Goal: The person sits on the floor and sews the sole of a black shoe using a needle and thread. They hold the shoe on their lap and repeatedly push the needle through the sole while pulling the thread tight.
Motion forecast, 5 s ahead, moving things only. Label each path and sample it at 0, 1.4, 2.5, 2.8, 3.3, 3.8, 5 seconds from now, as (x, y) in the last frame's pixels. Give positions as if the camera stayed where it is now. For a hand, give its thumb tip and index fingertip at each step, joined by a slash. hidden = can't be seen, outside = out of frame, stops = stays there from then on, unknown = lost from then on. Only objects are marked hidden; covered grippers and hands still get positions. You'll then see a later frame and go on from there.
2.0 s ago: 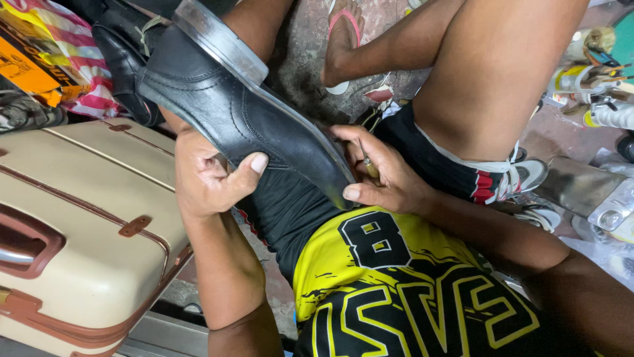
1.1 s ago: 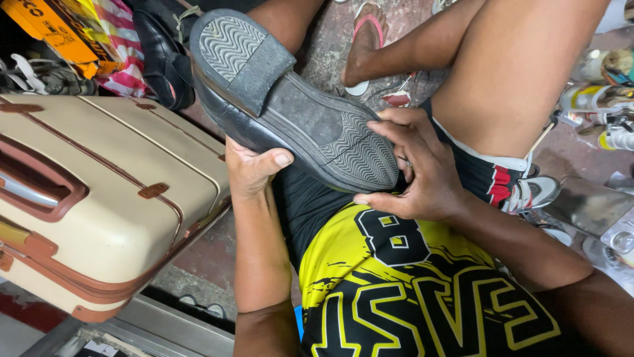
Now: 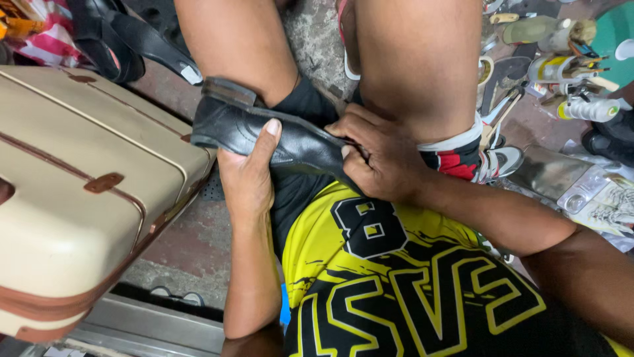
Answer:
black leather shoe: (282, 136) (262, 121) (312, 66) (312, 55) (315, 50) (330, 47) (374, 62)
sewing awl with wooden handle: hidden (320, 172) (367, 107) (371, 87) (374, 91) hidden (452, 96)
left hand: (273, 127)/(259, 112) (272, 177)/(243, 109) (334, 111)/(327, 81) (349, 115)/(336, 82) (359, 105)/(347, 85) (374, 97)/(361, 85) (343, 82)/(333, 77)
right hand: (350, 148)/(332, 130) (362, 173)/(327, 164) (404, 113)/(373, 100) (408, 94)/(375, 82) (413, 109)/(381, 84) (396, 104)/(391, 93) (430, 109)/(419, 97)

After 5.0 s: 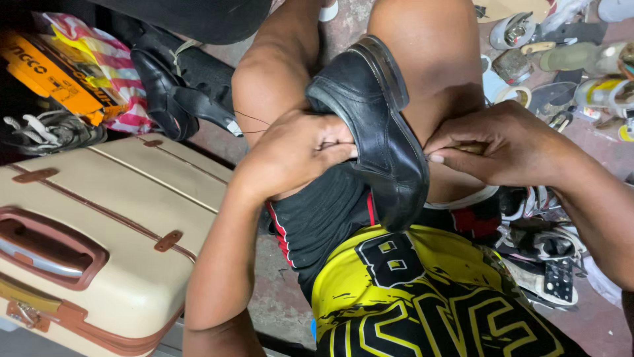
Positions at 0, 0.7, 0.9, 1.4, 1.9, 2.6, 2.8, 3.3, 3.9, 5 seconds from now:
black leather shoe: (381, 131) (352, 133) (341, 130) (332, 127) (335, 129) (338, 97) (343, 88) (332, 108) (320, 122) (324, 109)
sewing awl with wooden handle: (464, 148) (430, 153) (399, 151) (388, 148) (392, 149) (427, 141) (411, 148) (398, 166) (383, 174) (427, 165)
dark sewing thread: (253, 124) (282, 111) hidden hidden hidden (298, 119) (410, 145) (366, 159) (321, 164) (362, 174)
left hand: (354, 151)/(346, 145) (345, 148)/(351, 142) (341, 152)/(347, 138) (332, 152)/(337, 134) (327, 152)/(335, 134) (421, 144)/(418, 123) (415, 138)/(411, 127) (343, 147)/(332, 135) (307, 166)/(303, 130) (387, 189)/(383, 123)
right hand: (442, 160)/(431, 149) (422, 160)/(405, 151) (414, 157)/(401, 146) (408, 156)/(396, 145) (414, 160)/(430, 146) (434, 146)/(454, 132) (427, 161)/(429, 143) (383, 172)/(376, 153) (374, 172)/(368, 155) (404, 183)/(409, 176)

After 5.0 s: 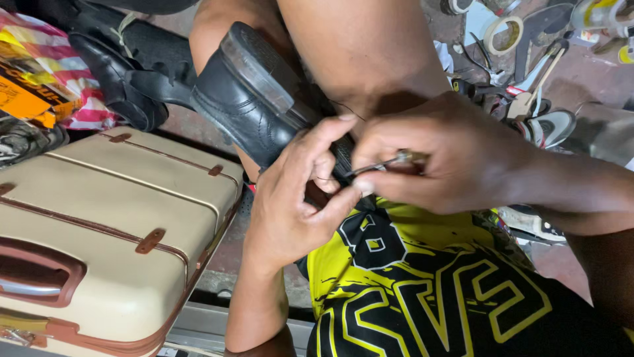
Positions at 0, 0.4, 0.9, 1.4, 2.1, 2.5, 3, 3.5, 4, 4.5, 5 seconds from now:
black leather shoe: (269, 111) (269, 106) (277, 100) (280, 117) (276, 114) (285, 113) (290, 131) (293, 134) (336, 140) (363, 127) (284, 150)
sewing awl with wooden handle: (401, 159) (386, 161) (371, 164) (380, 150) (370, 142) (377, 140) (404, 149) (437, 98) hidden hidden hidden
dark sewing thread: (327, 179) (369, 96) (361, 80) (361, 77) (368, 71) (370, 68) (375, 92) (379, 139) (379, 126) (380, 112) (381, 95)
left hand: (359, 190)/(340, 121) (367, 187)/(321, 87) (371, 175)/(327, 76) (275, 152)/(280, 144) (160, 132)/(154, 169) (250, 136)/(252, 136) (281, 157)/(284, 139) (260, 174)/(261, 168) (326, 173)/(335, 153) (338, 161)/(340, 143) (306, 187)/(300, 161)
right hand: (376, 183)/(382, 173) (385, 162)/(372, 143) (374, 141)/(359, 108) (356, 191)/(337, 129) (332, 175)/(329, 125) (347, 174)/(333, 110) (395, 188)/(368, 110) (397, 119)/(400, 120) (388, 145)/(404, 155) (400, 112)/(393, 120) (442, 115)/(418, 108)

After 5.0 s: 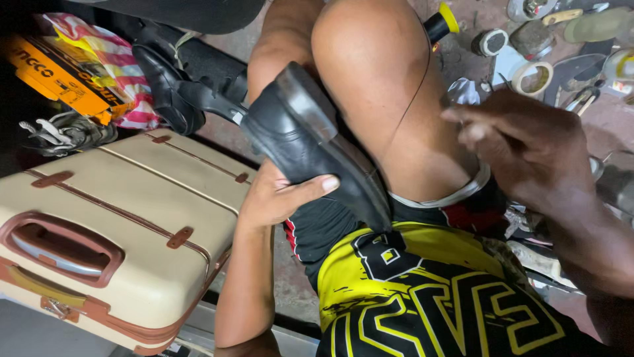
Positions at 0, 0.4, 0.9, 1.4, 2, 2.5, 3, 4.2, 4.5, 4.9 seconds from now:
black leather shoe: (317, 147) (303, 151) (302, 147) (306, 131) (311, 111) (312, 109) (315, 109) (328, 120) (333, 114) (351, 109)
sewing awl with wooden handle: hidden (360, 184) (346, 190) (353, 172) (364, 139) (363, 132) hidden hidden hidden (451, 124)
dark sewing thread: (408, 107) (395, 67) (395, 67) (395, 67) (395, 67) (395, 67) (395, 67) (395, 67) (395, 67) (412, 56)
left hand: (334, 183)/(330, 159) (305, 201)/(295, 148) (308, 203)/(291, 147) (322, 182)/(312, 141) (350, 158)/(337, 125) (353, 154)/(340, 129) (354, 152)/(339, 124) (355, 168)/(346, 152) (354, 166)/(339, 158) (219, 109)/(213, 105)
right hand: (469, 125)/(448, 117) (393, 192)/(367, 180) (382, 199)/(355, 182) (396, 180)/(361, 165) (411, 142)/(371, 133) (409, 147)/(371, 125) (381, 136)/(380, 126) (408, 148)/(378, 138) (409, 145)/(385, 138) (419, 141)/(404, 134)

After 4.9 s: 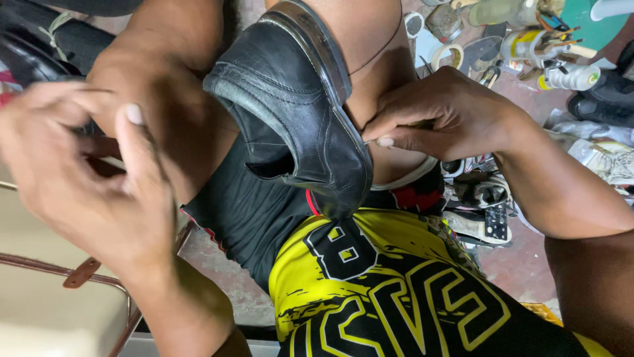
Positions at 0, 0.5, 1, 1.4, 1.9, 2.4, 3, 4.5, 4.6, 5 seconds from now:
black leather shoe: (309, 111) (312, 112) (277, 119) (276, 123) (272, 123) (273, 127) (271, 100) (258, 127) (255, 124) (268, 115)
sewing awl with wooden handle: (416, 124) (413, 123) (348, 146) (340, 140) (337, 143) (335, 144) (380, 125) hidden hidden (345, 173)
dark sewing thread: (378, 52) (384, 52) (346, 61) (339, 65) (336, 65) (339, 72) (343, 70) (339, 102) (355, 93) (347, 91)
left hand: (141, 121)/(131, 117) (279, 146)/(272, 146) (254, 143)/(268, 151) (282, 144)/(284, 124) (272, 151)/(280, 128) (273, 153)/(276, 135) (348, 165)/(331, 145) (341, 198)/(292, 113) (340, 198)/(292, 109) (347, 186)/(303, 94)
right hand: (384, 143)/(369, 137) (387, 141)/(372, 134) (371, 145)/(355, 139) (357, 143)/(344, 134) (365, 150)/(347, 134) (368, 146)/(359, 125) (386, 140)/(406, 116) (418, 54)/(421, 53) unknown

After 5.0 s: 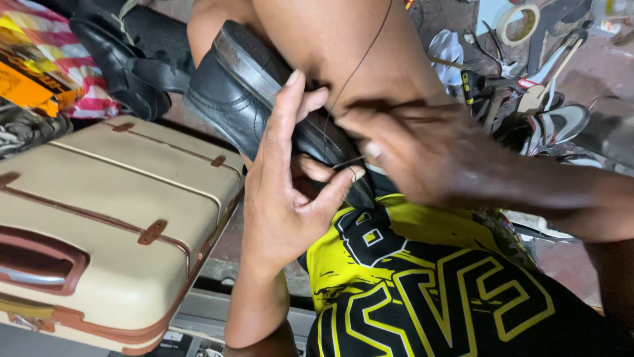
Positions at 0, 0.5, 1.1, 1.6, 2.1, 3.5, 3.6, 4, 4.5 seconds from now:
black leather shoe: (263, 104) (287, 110) (271, 112) (282, 112) (279, 121) (302, 125) (301, 125) (296, 118) (298, 124)
sewing awl with wooden handle: (355, 160) (398, 119) (360, 135) (364, 132) (396, 134) (415, 103) (426, 83) (420, 75) (395, 60)
dark sewing thread: (352, 74) (359, 54) (376, 43) (374, 40) (369, 70) (367, 123) (370, 115) (381, 22) (396, 1)
left hand: (349, 174)/(293, 81) (261, 141)/(272, 127) (183, 162)/(175, 193) (274, 143)/(274, 144) (266, 147)/(269, 147) (279, 153)/(275, 154) (276, 155)/(271, 151) (286, 147)/(288, 125) (290, 152)/(293, 132)
right hand: (374, 137)/(348, 104) (373, 149)/(356, 93) (319, 169)/(318, 115) (330, 168)/(319, 110) (386, 178)/(364, 94) (394, 119)/(395, 107) (399, 101)/(404, 96) (403, 56)/(410, 87) (367, 71)/(382, 90)

